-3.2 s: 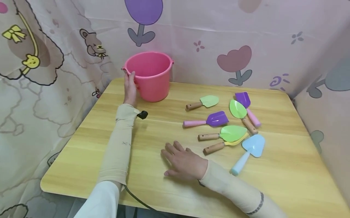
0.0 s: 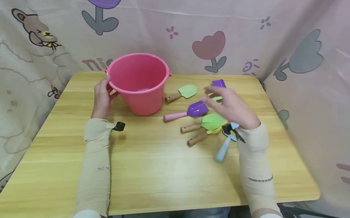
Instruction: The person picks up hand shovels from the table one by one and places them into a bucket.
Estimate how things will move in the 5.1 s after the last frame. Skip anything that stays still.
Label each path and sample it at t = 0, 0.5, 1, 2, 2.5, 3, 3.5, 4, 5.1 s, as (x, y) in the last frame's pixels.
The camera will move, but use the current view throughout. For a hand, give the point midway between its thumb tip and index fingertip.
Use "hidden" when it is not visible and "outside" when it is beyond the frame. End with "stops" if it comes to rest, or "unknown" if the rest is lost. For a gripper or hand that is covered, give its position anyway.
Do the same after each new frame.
purple shovel with pink handle: (220, 85) (220, 85) (220, 85) (225, 94) (226, 95) (227, 95) (229, 93) (230, 91) (226, 81)
right hand: (198, 95) (233, 89) (231, 102) (228, 108) (231, 109) (229, 105) (235, 97) (239, 91) (240, 82)

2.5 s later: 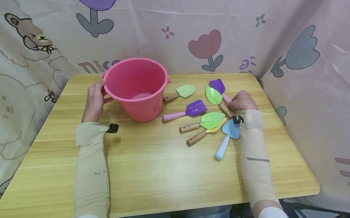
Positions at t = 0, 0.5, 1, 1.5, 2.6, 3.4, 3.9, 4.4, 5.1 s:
purple shovel with pink handle: (223, 94) (223, 94) (225, 92) (226, 90) (222, 81) (209, 78) (196, 79) (179, 80) (149, 82)
right hand: (229, 107) (227, 104) (232, 95) (237, 90) (237, 80) (234, 76) (229, 75) (220, 72) (196, 67)

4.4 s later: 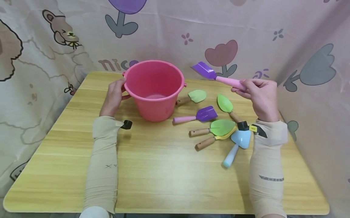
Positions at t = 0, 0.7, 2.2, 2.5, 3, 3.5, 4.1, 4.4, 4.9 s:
purple shovel with pink handle: (217, 78) (197, 76) (171, 86) (169, 88) (170, 90) (169, 94) (172, 93) (173, 92) (174, 90)
right hand: (238, 79) (216, 72) (181, 77) (177, 78) (173, 78) (168, 82) (165, 85) (165, 85) (169, 80)

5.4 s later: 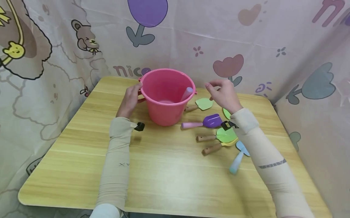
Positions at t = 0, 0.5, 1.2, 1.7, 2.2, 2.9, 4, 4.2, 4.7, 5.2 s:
green leaf-shaped shovel with wooden handle: (228, 116) (228, 116) (228, 116) (228, 116) (228, 116) (250, 108) (252, 108) (254, 107) (254, 106) (255, 102)
right hand: (203, 84) (229, 90) (245, 100) (246, 107) (244, 114) (241, 122) (240, 123) (240, 122) (241, 121) (243, 117)

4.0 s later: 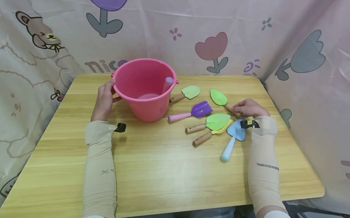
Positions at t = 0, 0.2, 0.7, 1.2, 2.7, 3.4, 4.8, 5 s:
green leaf-shaped shovel with wooden handle: (226, 105) (226, 105) (225, 104) (226, 101) (226, 96) (225, 94) (220, 88) (217, 89)
right hand: (229, 109) (229, 109) (229, 108) (231, 103) (234, 96) (234, 95) (232, 88) (229, 88)

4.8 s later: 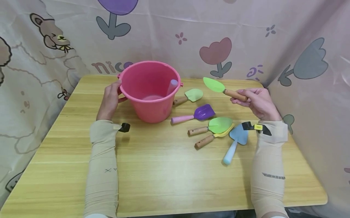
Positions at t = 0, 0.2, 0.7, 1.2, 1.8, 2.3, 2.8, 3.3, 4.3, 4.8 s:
green leaf-shaped shovel with wooden handle: (225, 91) (222, 91) (217, 88) (211, 79) (193, 78) (176, 83) (166, 88) (164, 90) (163, 96) (166, 94)
right hand: (235, 91) (233, 92) (227, 90) (223, 81) (204, 76) (184, 80) (170, 85) (167, 87) (159, 89) (157, 93)

